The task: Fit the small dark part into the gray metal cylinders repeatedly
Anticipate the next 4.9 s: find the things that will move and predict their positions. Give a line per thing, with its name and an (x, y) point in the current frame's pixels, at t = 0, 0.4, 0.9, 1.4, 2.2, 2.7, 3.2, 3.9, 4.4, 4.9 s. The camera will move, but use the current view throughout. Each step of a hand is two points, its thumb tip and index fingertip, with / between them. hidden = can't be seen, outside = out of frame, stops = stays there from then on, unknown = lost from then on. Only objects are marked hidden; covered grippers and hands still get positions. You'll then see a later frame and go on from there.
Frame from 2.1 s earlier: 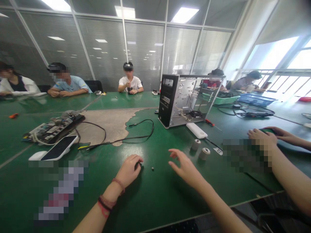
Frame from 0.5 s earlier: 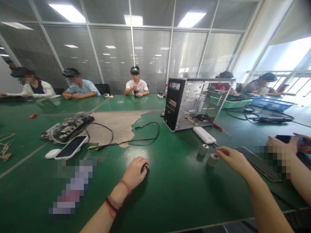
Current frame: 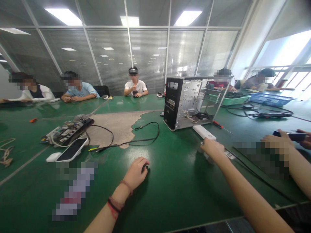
gray metal cylinder: (201, 148) (183, 148) (155, 163) (155, 164) (156, 164) (158, 162) (160, 161) (163, 162) (157, 168) (155, 165)
dark rotor with metal shaft: (145, 168) (146, 168) (148, 165) (148, 165) (145, 160) (143, 164) (144, 163) (145, 163) (145, 165) (147, 168)
left hand: (145, 168)/(150, 167) (146, 168)/(151, 167) (156, 170)/(155, 159) (155, 169)/(155, 161) (148, 160)/(149, 157) (149, 162)/(150, 159) (148, 163)/(150, 159) (150, 164)/(152, 162) (150, 166)/(153, 165) (154, 175)/(156, 162)
right hand: (203, 145)/(204, 145) (184, 147)/(182, 143) (156, 170)/(155, 165) (158, 171)/(153, 163) (157, 160)/(159, 159) (160, 156)/(157, 161) (161, 154)/(159, 161) (162, 155)/(160, 162) (157, 164)/(157, 161) (154, 172)/(153, 163)

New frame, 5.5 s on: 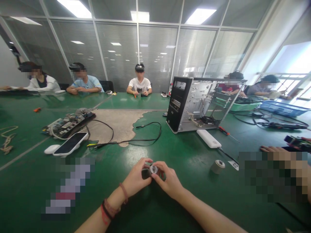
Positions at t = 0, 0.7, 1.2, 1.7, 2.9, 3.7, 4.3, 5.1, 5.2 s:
gray metal cylinder: (153, 170) (152, 168) (152, 167) (151, 168) (151, 170) (150, 171) (149, 170) (208, 152) (207, 153)
small dark metal part: hidden hidden hidden hidden (155, 167) (156, 175) stops
left hand: (150, 178)/(154, 163) (150, 176)/(153, 159) (149, 173)/(155, 165) (149, 172)/(153, 166) (150, 177)/(155, 169) (142, 174)/(152, 167) (139, 170)/(148, 167) stops
right hand: (154, 176)/(152, 167) (154, 180)/(153, 165) (157, 176)/(156, 161) (158, 174)/(156, 163) (159, 168)/(156, 168) (160, 174)/(155, 170) (150, 177)/(149, 168) (205, 152)/(207, 148) (206, 154)/(208, 150)

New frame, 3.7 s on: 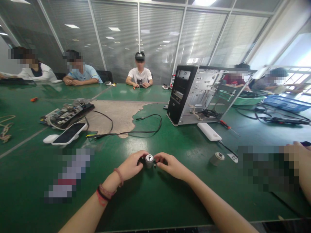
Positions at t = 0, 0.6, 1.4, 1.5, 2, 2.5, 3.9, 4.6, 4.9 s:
gray metal cylinder: (149, 161) (148, 161) (207, 144) (206, 145) (208, 147) stops
small dark metal part: (155, 165) (155, 165) (155, 166) (155, 166) (155, 166) hidden (209, 142) hidden hidden
left hand: (140, 165)/(151, 158) (137, 160)/(147, 157) (137, 160)/(146, 158) (137, 161)/(146, 158) (137, 160)/(146, 158) (142, 158)/(146, 158) stops
right hand: (158, 164)/(154, 160) (148, 167)/(148, 158) (205, 144)/(206, 141) (206, 146)/(207, 143) (185, 144)/(185, 141) (171, 154)/(170, 154) (212, 143)/(212, 142) (215, 160)/(221, 151) (214, 157)/(217, 151)

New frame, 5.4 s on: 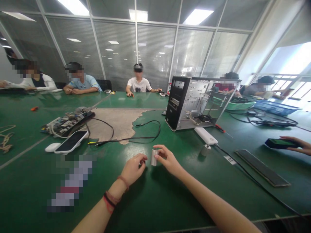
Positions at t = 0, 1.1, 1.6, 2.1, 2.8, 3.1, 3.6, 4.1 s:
gray metal cylinder: (155, 157) (161, 157) (159, 160) (157, 159) (155, 163) (155, 162) (153, 162) (154, 165)
dark rotor with metal shaft: (142, 163) (144, 163) (143, 161) (145, 160) (147, 166) (147, 164) (146, 165) (148, 168)
left hand: (144, 163)/(148, 162) (148, 163)/(152, 163) (148, 162)/(151, 162) (153, 161)/(152, 159) (157, 174)/(156, 157) (154, 171)/(155, 153) (153, 169)/(156, 160) (154, 173)/(157, 165)
right hand: (156, 157)/(155, 149) (162, 153)/(158, 158) (161, 155)/(158, 156) (158, 161)/(160, 153) (158, 169)/(153, 155) (160, 167)/(156, 154) (165, 159)/(162, 151) (159, 165)/(156, 162)

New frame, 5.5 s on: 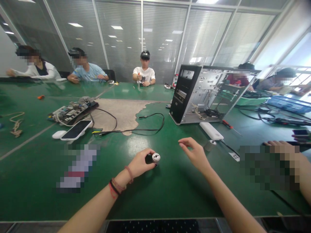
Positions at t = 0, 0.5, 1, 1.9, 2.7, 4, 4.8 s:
gray metal cylinder: (155, 158) (156, 158) (156, 158) (155, 157) (209, 148) (214, 157) (214, 157)
small dark metal part: hidden hidden hidden hidden (169, 164) hidden (215, 152)
left hand: (155, 164)/(157, 157) (156, 164)/(158, 157) (156, 164)/(158, 156) (145, 158)/(152, 156) stops
right hand: (181, 145)/(179, 144) (189, 151)/(186, 150) (171, 166)/(168, 165) (154, 165)/(152, 156) (206, 150)/(208, 145) (175, 163)/(174, 164) (217, 153)/(216, 152)

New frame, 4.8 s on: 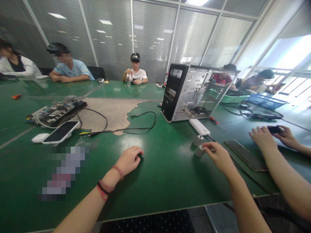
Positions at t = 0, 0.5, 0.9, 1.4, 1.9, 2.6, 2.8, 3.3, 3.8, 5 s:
gray metal cylinder: (198, 140) (198, 140) (198, 141) (190, 128) (146, 154) (149, 153) (149, 154) (153, 150) (151, 150) (146, 151)
small dark metal part: (202, 146) (200, 135) hidden hidden hidden hidden hidden hidden hidden hidden
left hand: (137, 157)/(143, 156) (137, 157)/(143, 157) (136, 157)/(143, 156) (136, 157)/(143, 156) (141, 157)/(146, 152) (146, 152)/(145, 150) (144, 151)/(145, 150) (144, 148)/(143, 151) (147, 151)/(147, 153) (148, 159)/(150, 150)
right hand: (204, 148)/(203, 147) (200, 139)/(202, 134) (199, 141)/(203, 135) (192, 128)/(198, 122) (146, 155)/(148, 147) (151, 147)/(150, 148) (151, 147)/(149, 149) (154, 146)/(149, 149) (154, 147)/(154, 144) (148, 160)/(147, 146)

